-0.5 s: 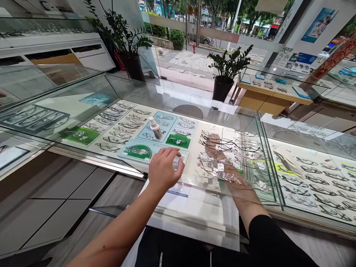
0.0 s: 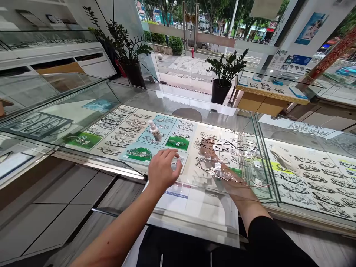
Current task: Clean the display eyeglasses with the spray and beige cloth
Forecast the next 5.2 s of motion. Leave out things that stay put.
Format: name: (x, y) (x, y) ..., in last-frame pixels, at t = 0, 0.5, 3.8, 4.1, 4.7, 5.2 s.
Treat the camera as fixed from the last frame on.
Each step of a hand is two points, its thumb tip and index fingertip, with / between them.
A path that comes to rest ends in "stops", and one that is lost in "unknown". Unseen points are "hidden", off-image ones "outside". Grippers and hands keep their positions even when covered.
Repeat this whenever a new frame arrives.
dark thin-rimmed eyeglasses: hidden hidden hidden (200, 185) (215, 123) (212, 119)
left hand: (177, 160)/(178, 159) (179, 160)/(180, 158) (177, 161)/(179, 159) (178, 159)/(179, 159) (187, 180)/(184, 163) (177, 213)/(159, 190)

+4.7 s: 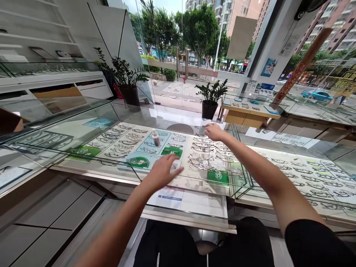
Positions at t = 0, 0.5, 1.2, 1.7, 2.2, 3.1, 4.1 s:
thin gold-rimmed eyeglasses: hidden hidden hidden (228, 163) (228, 163) (239, 147) (225, 124)
white display case drawer: (186, 208) (182, 207) (186, 198) (186, 191) stops
left hand: (181, 171)/(179, 160) (173, 203)/(160, 178) (181, 186)/(169, 165) (183, 179)/(170, 162) (206, 170)/(203, 159) (238, 151)/(233, 153) (223, 125)/(220, 129)
right hand: (204, 131)/(204, 132) (200, 136)/(201, 132) (220, 136)/(216, 133) (247, 169)/(243, 169) (252, 167)/(248, 168) (256, 157)/(252, 159) (233, 127)/(230, 129)

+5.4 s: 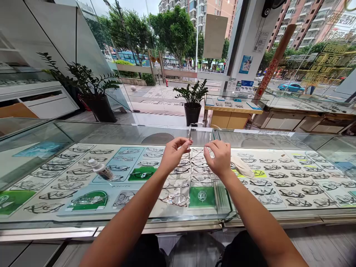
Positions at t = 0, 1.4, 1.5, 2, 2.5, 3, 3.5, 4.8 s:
small white spray bottle: (102, 170) (98, 173) (100, 172) (145, 150) (178, 144) (183, 150) (186, 151) (164, 132)
thin gold-rimmed eyeglasses: (201, 138) (204, 142) (205, 142) (211, 138) (199, 144) (196, 147) (204, 144) (211, 135)
left hand: (191, 141)/(190, 144) (115, 168)/(90, 166) (112, 170)/(100, 169) (137, 134)/(151, 153) (187, 132)/(183, 149) (192, 143)/(180, 155) (198, 147)/(183, 157) (170, 133)/(169, 136)
right hand: (205, 148)/(204, 149) (203, 150)/(200, 150) (204, 149)/(201, 149) (208, 145)/(204, 146) (205, 147)/(199, 152) (197, 157)/(192, 163) (203, 149)/(199, 155) (213, 141)/(209, 145)

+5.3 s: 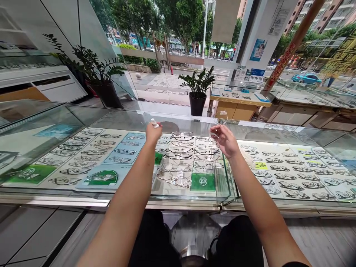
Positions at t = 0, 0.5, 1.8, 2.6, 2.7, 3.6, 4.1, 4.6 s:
beige cleaning cloth: (248, 159) hidden (228, 141) (190, 132) (190, 132) (193, 133) stops
thin gold-rimmed eyeglasses: (219, 123) (226, 120) (272, 144) (196, 125) (196, 125) (193, 131) stops
left hand: (164, 128)/(161, 125) (162, 123)/(147, 118) (236, 128)/(229, 132) (197, 124)/(198, 127) (197, 125)/(197, 127) (192, 125)/(196, 127) (191, 123)/(193, 132) (191, 124)/(195, 131)
right hand: (220, 126)/(217, 128) (228, 124)/(225, 127) (275, 150)/(267, 153) (198, 131)/(197, 137) (197, 133)/(196, 139) (196, 137)/(194, 144) (193, 139)/(192, 147) (195, 139)/(195, 147)

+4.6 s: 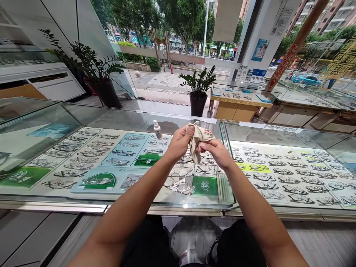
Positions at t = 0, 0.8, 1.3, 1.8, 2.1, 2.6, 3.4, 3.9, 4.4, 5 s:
beige cleaning cloth: (199, 139) (198, 139) (198, 141) (201, 142) (205, 148) (205, 151) (205, 143) (201, 146) stops
thin gold-rimmed eyeglasses: (199, 133) (198, 134) (200, 136) (218, 121) (216, 122) (216, 123) (213, 122) (213, 124) (211, 125) (211, 129)
left hand: (196, 127)/(199, 134) (199, 129)/(199, 133) (196, 126)/(198, 136) (200, 128)/(204, 134) (207, 136)/(209, 144) (209, 141)/(210, 149) (211, 143)/(212, 137) (211, 141)/(210, 138) (208, 139)/(207, 141) (208, 138)/(206, 143)
right hand: (200, 144)/(199, 151) (198, 144)/(198, 153) (197, 145)/(196, 154) (221, 130)/(213, 135) (218, 131)/(211, 135) (216, 132)/(209, 138) (211, 133)/(207, 132) stops

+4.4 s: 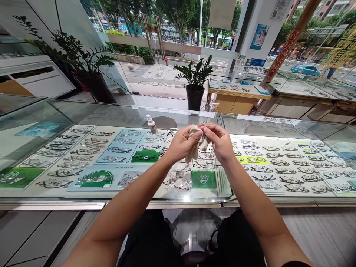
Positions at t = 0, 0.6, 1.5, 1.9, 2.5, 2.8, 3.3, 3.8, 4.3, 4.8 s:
beige cleaning cloth: (196, 141) (197, 142) (174, 129) (118, 150) (114, 156) (111, 160) stops
thin gold-rimmed eyeglasses: (207, 118) (206, 122) (212, 117) (209, 117) (202, 118) (215, 103) (205, 94) (208, 86) (212, 83) (211, 85)
left hand: (203, 133)/(203, 136) (204, 132)/(202, 138) (168, 113)/(170, 126) (123, 140)/(117, 149) (189, 129)/(190, 94) (213, 119)/(209, 81) (200, 107)/(185, 83) (202, 101)/(186, 74) (202, 98)/(189, 71) (205, 98)/(188, 71)
right hand: (204, 129)/(202, 130) (205, 127)/(204, 128) (217, 121)/(215, 121) (214, 124)/(212, 127) (213, 122)/(213, 128) (227, 105)/(229, 114) (224, 109)/(231, 87) (224, 102)/(233, 81) (228, 98)/(240, 74) (227, 100)/(236, 75)

